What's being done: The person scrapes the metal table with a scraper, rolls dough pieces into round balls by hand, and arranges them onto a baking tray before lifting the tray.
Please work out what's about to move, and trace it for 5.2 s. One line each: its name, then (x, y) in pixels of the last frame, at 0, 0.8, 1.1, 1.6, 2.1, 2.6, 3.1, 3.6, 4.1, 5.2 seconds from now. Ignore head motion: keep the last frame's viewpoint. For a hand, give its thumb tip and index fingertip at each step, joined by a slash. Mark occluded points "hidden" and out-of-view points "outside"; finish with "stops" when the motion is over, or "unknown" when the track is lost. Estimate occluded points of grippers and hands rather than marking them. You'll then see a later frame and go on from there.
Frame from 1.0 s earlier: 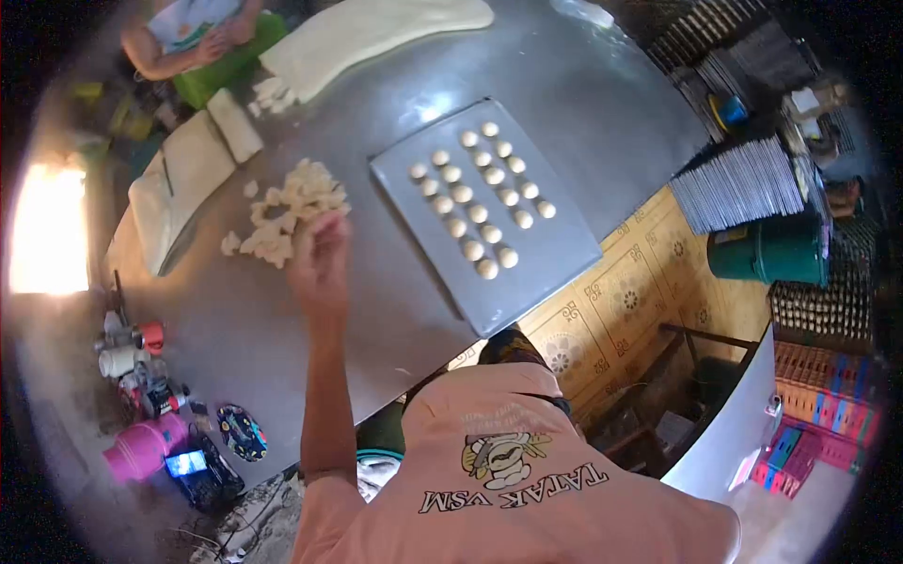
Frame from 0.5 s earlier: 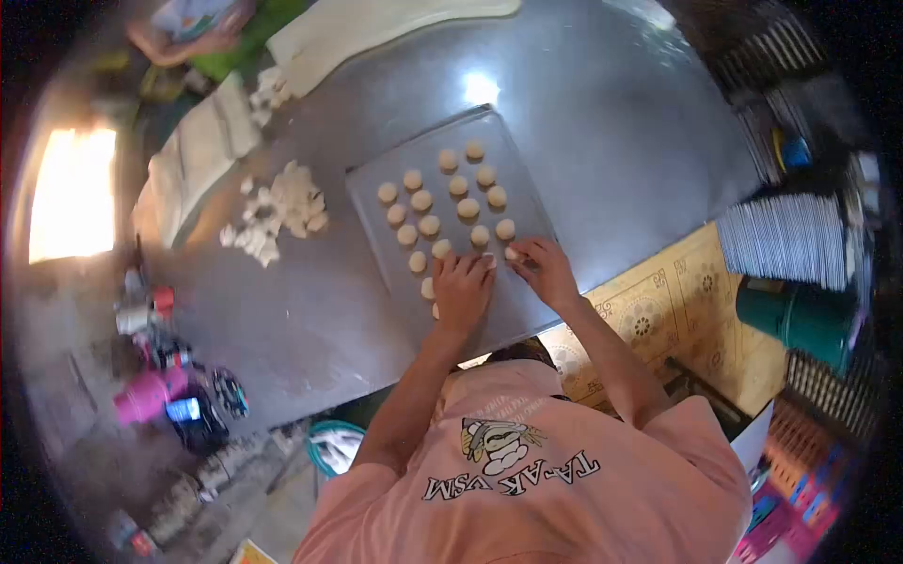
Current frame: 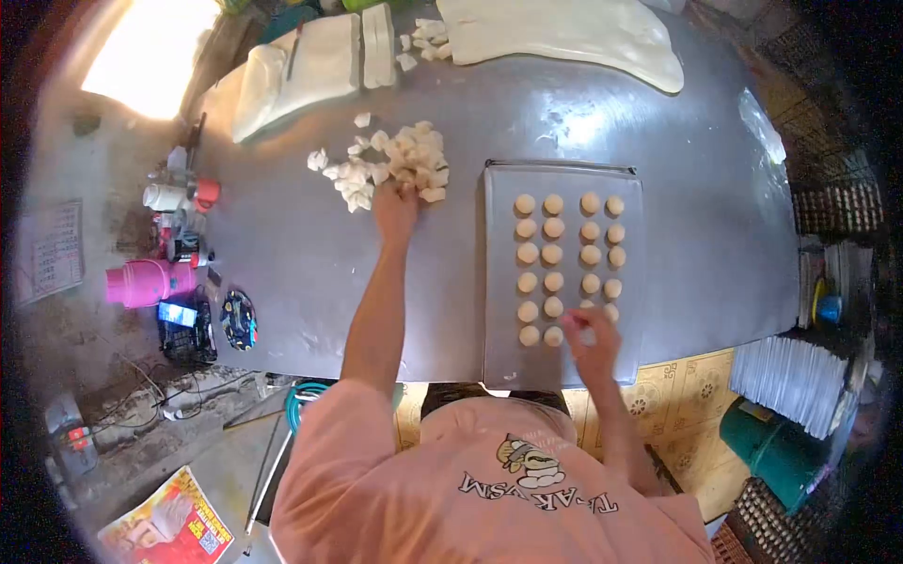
metal baking tray with dough balls: (562, 271) (562, 271) (562, 271) (562, 271) (562, 271) (562, 271) (562, 271) (562, 271) (570, 279) (782, 305)
round dough ball: (587, 307) (587, 307) (587, 307) (587, 307) (587, 307) (587, 307) (587, 307) (587, 307) (580, 302) (789, 323)
round dough ball: (611, 313) (611, 313) (611, 313) (611, 313) (611, 313) (611, 313) (611, 313) (611, 313) (604, 305) (796, 326)
round dough ball: hidden hidden hidden hidden hidden (342, 335) (432, 288) (589, 335) (575, 317) (772, 321)
round dough ball: hidden hidden hidden hidden hidden hidden (558, 346) (600, 327) (599, 319) (779, 324)
left hand: (406, 187)/(398, 191) (336, 266)/(336, 263) (359, 301)/(356, 296) (350, 291)/(349, 285) (341, 307)/(339, 300) (344, 325)/(338, 314) (450, 300)/(446, 287) (586, 345)/(580, 327) (484, 321)/(472, 321) (734, 346)/(730, 349)
right hand: (567, 320)/(573, 311) (414, 255)/(422, 249) (404, 284)/(405, 276) (400, 287)/(399, 280) (411, 308)/(409, 297) (411, 303)/(414, 296) (559, 365)/(564, 348) (619, 342)/(621, 330) (645, 338)/(641, 338) (741, 381)/(742, 374)

